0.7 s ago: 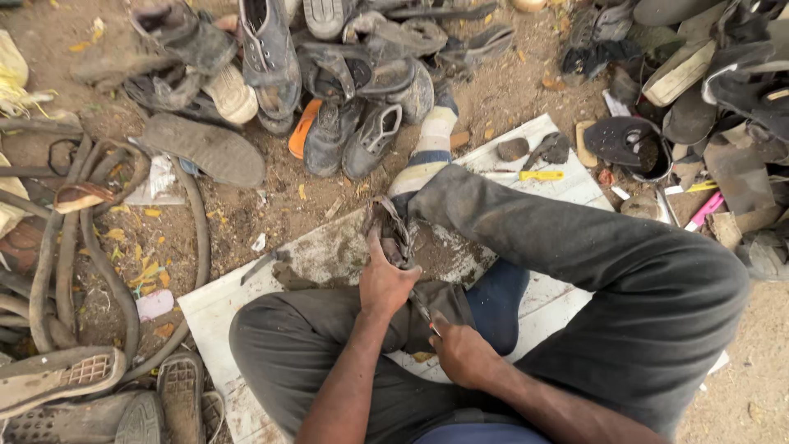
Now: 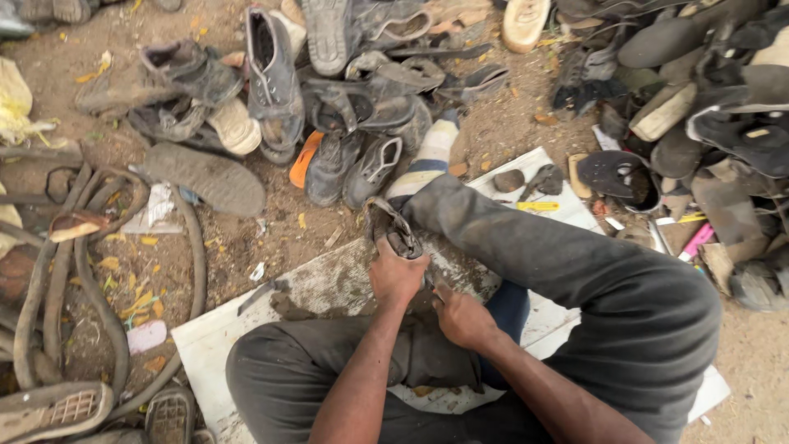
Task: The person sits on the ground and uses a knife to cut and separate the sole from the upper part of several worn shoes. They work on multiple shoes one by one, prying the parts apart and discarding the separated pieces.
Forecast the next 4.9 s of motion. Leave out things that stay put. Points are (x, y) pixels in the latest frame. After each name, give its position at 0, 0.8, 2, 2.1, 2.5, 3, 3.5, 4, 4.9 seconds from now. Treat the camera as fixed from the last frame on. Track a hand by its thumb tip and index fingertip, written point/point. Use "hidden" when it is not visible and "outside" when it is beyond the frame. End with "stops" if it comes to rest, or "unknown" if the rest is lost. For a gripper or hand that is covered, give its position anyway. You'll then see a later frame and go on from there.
knife: (430, 281) (415, 285) (424, 308) (427, 313) (429, 300) (389, 238) (386, 229) (409, 253) (420, 260)
torn dark shoe: (393, 231) (386, 236) (374, 230) (375, 230) (359, 224) (359, 229) (362, 231) (364, 243) (354, 254)
left hand: (428, 256)/(388, 241) (409, 257)/(389, 244) (402, 260)/(357, 229) (404, 259)/(384, 228) (386, 233)/(334, 217) (378, 241)/(318, 232) (385, 247)/(331, 237) (382, 255)/(333, 247) (381, 280)/(326, 268)
right hand: (442, 313)/(445, 291) (421, 327)/(425, 310) (429, 331)/(431, 297) (431, 332)/(432, 301) (432, 321)/(435, 296) (401, 261)/(404, 249) (400, 259)/(399, 250) (421, 278)/(417, 260) (432, 282)/(428, 272)

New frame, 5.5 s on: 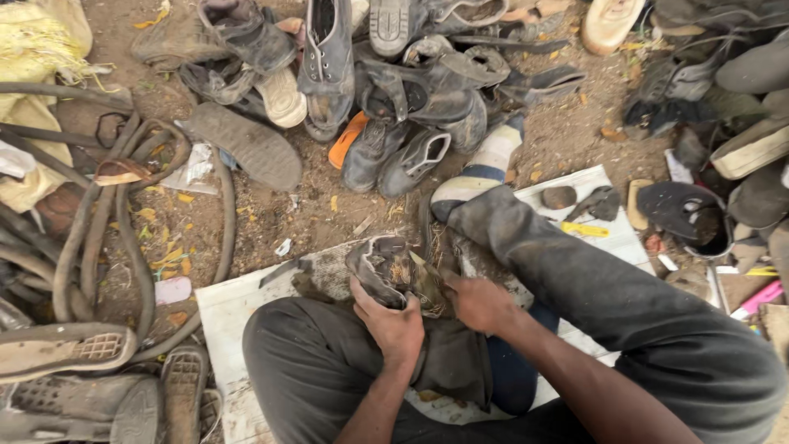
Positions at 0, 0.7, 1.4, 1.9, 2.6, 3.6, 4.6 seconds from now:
knife: (430, 269) (448, 292) (461, 312) (469, 326) (490, 316) (474, 296) (495, 291)
torn dark shoe: (386, 270) (394, 300) (408, 344) hidden hidden hidden hidden
detached shoe sole: (434, 237) (434, 237) (434, 237) (434, 237) (362, 268) hidden hidden
dusty black shoe: (371, 155) (371, 155) (371, 155) (371, 155) (371, 155) (383, 235) (431, 255)
orange flip-flop: (346, 141) (346, 141) (346, 141) (346, 141) (346, 141) (339, 239) (352, 258)
left hand: (406, 295)/(346, 276) (407, 312)/(344, 295) (412, 351)/(362, 322) (540, 272)/(529, 204) (361, 280)/(369, 275) (414, 279)/(409, 278) (421, 291)/(419, 279)
right hand: (445, 288)/(440, 266) (473, 318)/(449, 276) (476, 340)/(465, 314) (477, 339)/(474, 320) (509, 342)/(501, 324) (487, 321)/(487, 303) (507, 324)/(509, 299)

